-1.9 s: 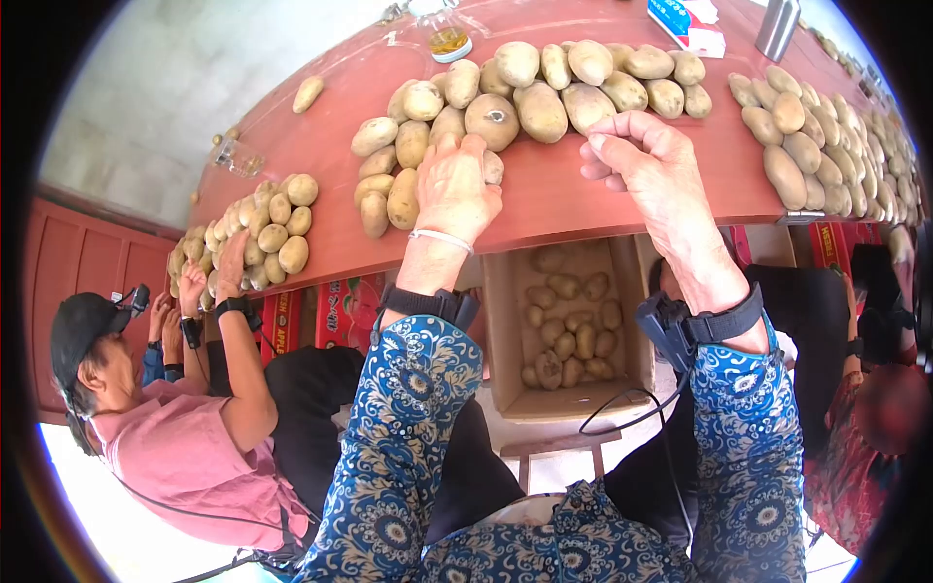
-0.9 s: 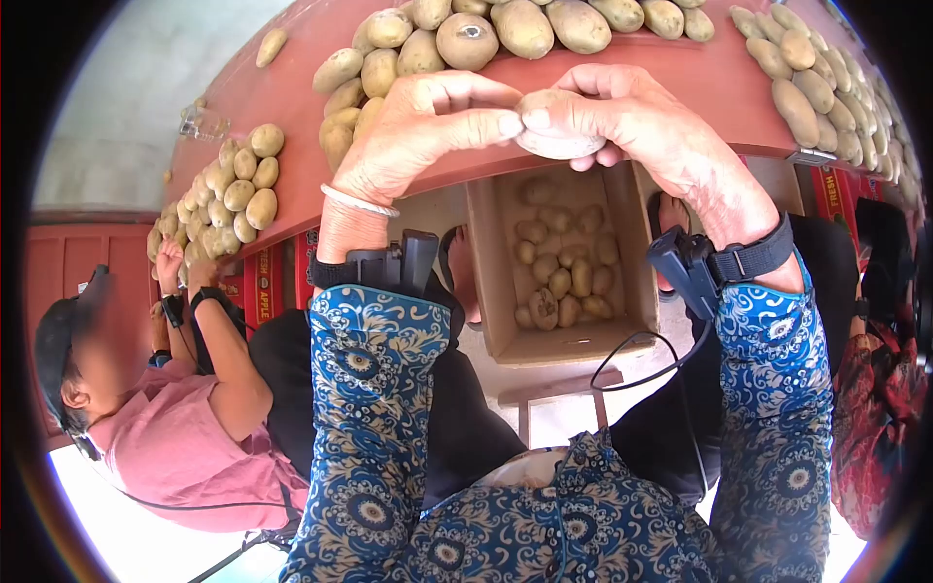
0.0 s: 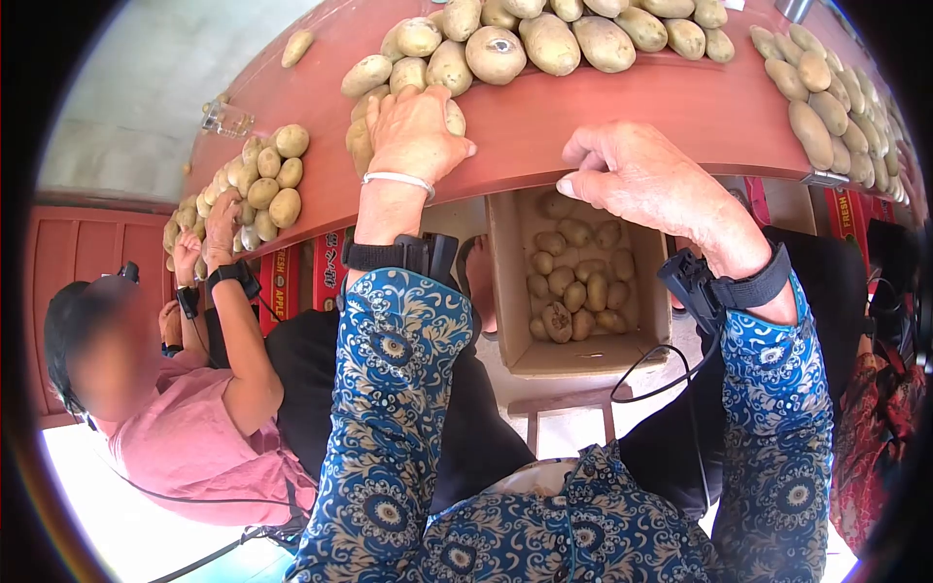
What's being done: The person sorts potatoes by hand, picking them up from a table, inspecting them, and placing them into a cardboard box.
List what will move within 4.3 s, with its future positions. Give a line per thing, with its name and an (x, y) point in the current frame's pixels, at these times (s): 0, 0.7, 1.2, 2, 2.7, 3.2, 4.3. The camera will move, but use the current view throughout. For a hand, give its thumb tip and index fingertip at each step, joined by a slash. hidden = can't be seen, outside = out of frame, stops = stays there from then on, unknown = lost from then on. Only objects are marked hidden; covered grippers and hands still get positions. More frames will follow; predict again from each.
long pale potato: (450, 120) (545, 135) (559, 153) (581, 220) (545, 279) hidden hidden
oblong yellow potato: (396, 131) (396, 131) (396, 131) (424, 124) (497, 142) (539, 123) (585, 241)
small tan potato: (362, 154) (362, 154) (362, 154) (362, 154) (362, 154) (362, 154) (406, 141)
left hand: (461, 142)/(446, 100) (523, 134)/(541, 113) (387, 102)/(370, 98) (424, 131)/(415, 109) (517, 147)/(511, 90) (535, 106)/(532, 66) (424, 133)/(402, 138)
right hand: (574, 182)/(578, 165) (569, 147)/(567, 126) (581, 145)/(580, 154) (602, 213)/(607, 201) (553, 138)/(600, 161) (557, 100)/(543, 130) (619, 192)/(628, 184)

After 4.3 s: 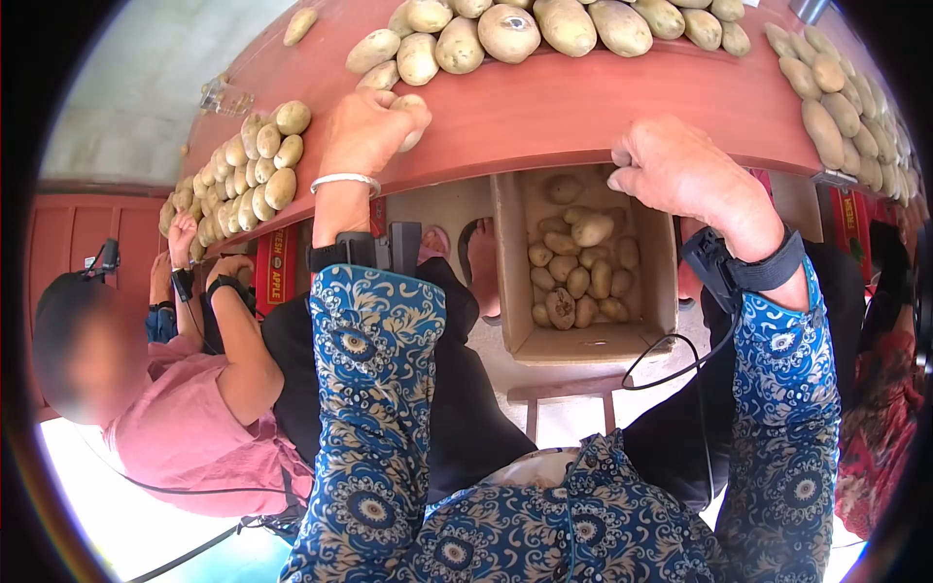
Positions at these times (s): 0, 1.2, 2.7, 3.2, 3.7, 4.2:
left hand: (426, 113)/(403, 118) (524, 89)/(525, 86) (597, 183)/(589, 176) (526, 116)/(520, 115) (543, 125)/(533, 120) (503, 116)/(494, 111)
right hand: (628, 179)/(637, 172) (632, 110)/(645, 108) (637, 115)/(653, 114) (750, 37)/(748, 33) outside outside

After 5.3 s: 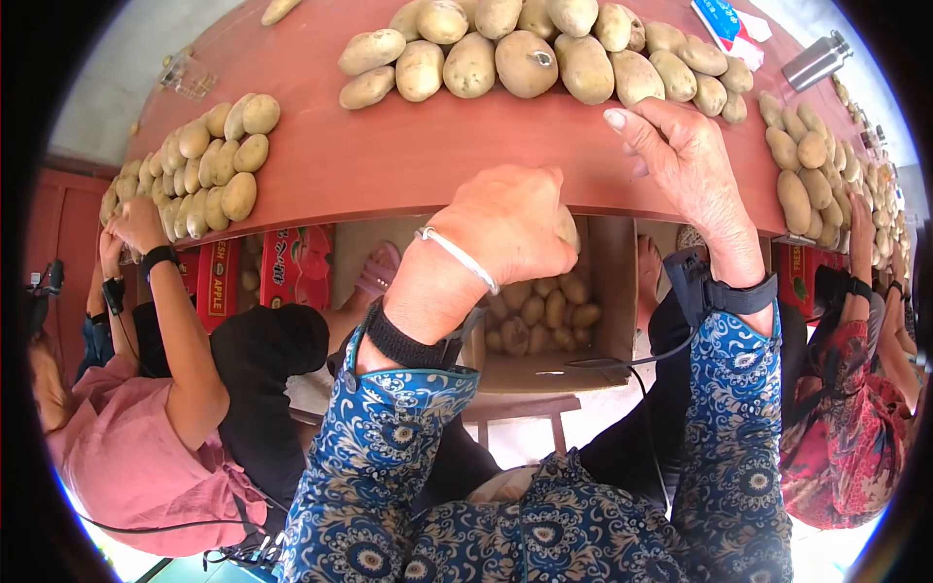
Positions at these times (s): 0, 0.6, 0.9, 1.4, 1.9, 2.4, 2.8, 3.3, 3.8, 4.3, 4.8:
oblong tan potato: (703, 55) (703, 55) (703, 55) (703, 55) (704, 54) (667, 17) (621, 168) (632, 261) (628, 275) (615, 290) hidden
left hand: (559, 243)/(531, 212) (533, 186)/(517, 176) (522, 181)/(504, 163) (548, 179)/(531, 158) (547, 176)/(527, 158) (655, 65)/(619, 67) (625, 113)/(619, 132) (577, 269)/(573, 254) (581, 295)/(570, 278) (565, 255)/(552, 236) (555, 250)/(553, 230)
right hand: (613, 120)/(627, 130) (641, 109)/(641, 108) (776, 82)/(765, 75) (724, 59)/(749, 53) (693, 63)/(709, 59) (661, 41)/(650, 14) (607, 208)/(604, 130) (639, 288)/(618, 254) (635, 297)/(620, 275) (623, 304)/(608, 283) (642, 278)/(625, 268)

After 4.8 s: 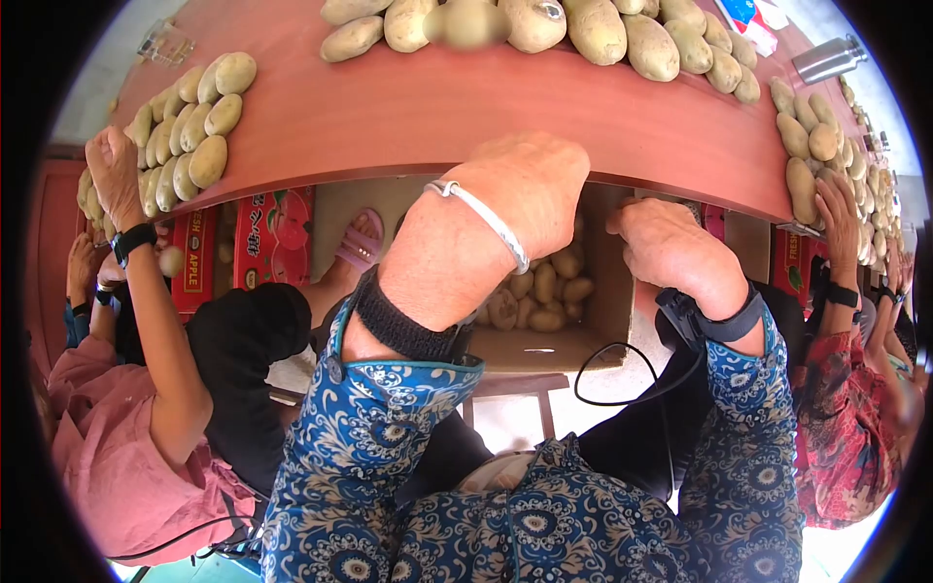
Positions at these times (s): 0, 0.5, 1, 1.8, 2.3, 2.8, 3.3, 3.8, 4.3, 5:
large plump potato: outside outside outside outside (670, 138) (589, 224) hidden hidden hidden hidden
narrow yellow potato: outside outside (618, 3) (596, 32) (582, 163) (570, 148) (582, 169) (568, 267) hidden hidden
left hand: (555, 213)/(552, 191) (545, 198)/(550, 189) (545, 194)/(547, 192) (612, 31)/(560, 13) (613, 162)/(581, 152) (596, 138)/(565, 133) (601, 165)/(567, 158) (590, 131)/(534, 146) (557, 89)/(533, 85) outside/(477, 1)
right hand: (645, 250)/(626, 238) (611, 186)/(608, 190) outside outside (704, 147)/(653, 106) (595, 223)/(586, 207) (614, 199)/(584, 185) (581, 278)/(578, 277) (563, 247)/(562, 223) (545, 220)/(539, 207)

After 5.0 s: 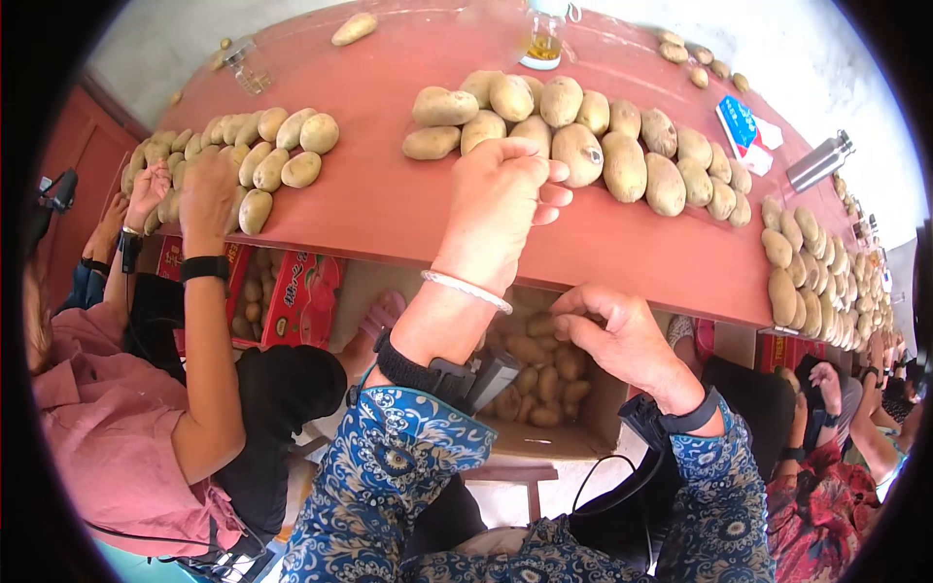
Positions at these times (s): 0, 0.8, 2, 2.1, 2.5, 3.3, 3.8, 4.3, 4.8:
large yellow potato: (510, 96) (512, 93) (563, 132) (629, 154) (675, 248) (683, 263) (661, 263) (651, 263) (646, 263)
oblong beige potato: (561, 101) hidden (560, 193) (576, 199) (578, 321) hidden hidden hidden hidden
left hand: (544, 155)/(545, 152) (508, 150)/(506, 138) (519, 135)/(545, 138) (572, 158)/(580, 171) (628, 340)/(598, 317) (452, 124)/(448, 75) (440, 122)/(433, 86) stops
right hand: (564, 327)/(560, 316) (500, 106)/(542, 85) (581, 124)/(554, 117) (656, 159)/(616, 128) (698, 240)/(674, 220) (712, 258)/(681, 235) (681, 260)/(657, 240) (666, 264)/(647, 239) (662, 264)/(642, 238)

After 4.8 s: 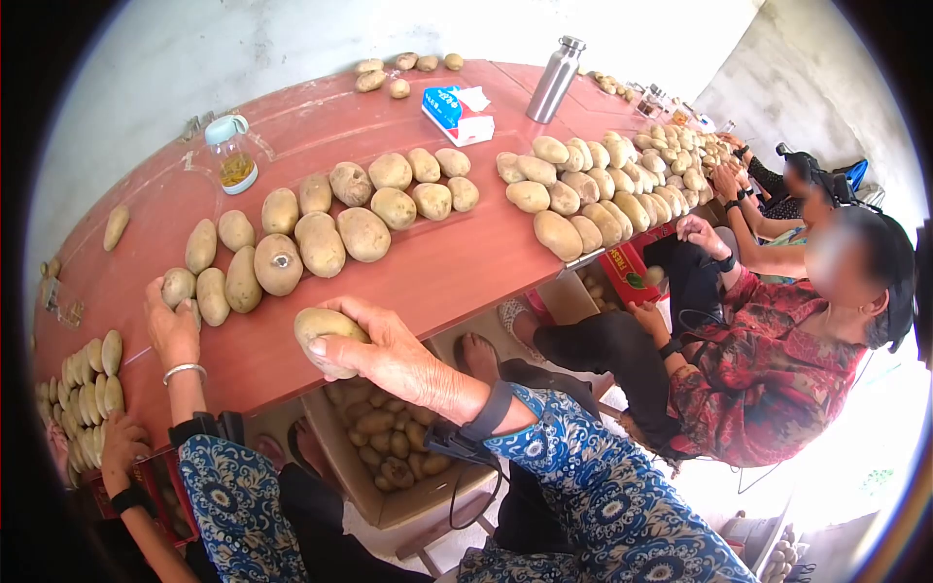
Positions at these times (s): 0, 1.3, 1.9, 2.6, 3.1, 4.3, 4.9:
large yellow potato: (331, 338) (327, 348) (333, 339) (365, 306) (357, 314) (407, 298) (404, 306)
long pale potato: (178, 286) (178, 288) (168, 282) (312, 345) (317, 365) (369, 366) (372, 381)
left hand: (180, 301)/(162, 277) (181, 303)/(162, 281) (158, 274)/(169, 270) (315, 319)/(323, 308) (289, 322)/(324, 337) (385, 333)/(380, 338) (386, 328)/(388, 346)
right hand: (318, 344)/(311, 324) (313, 356)/(308, 336) (321, 339)/(311, 323) (374, 270)/(350, 296) (363, 279)/(343, 310) (423, 261)/(387, 285) (421, 268)/(388, 312)

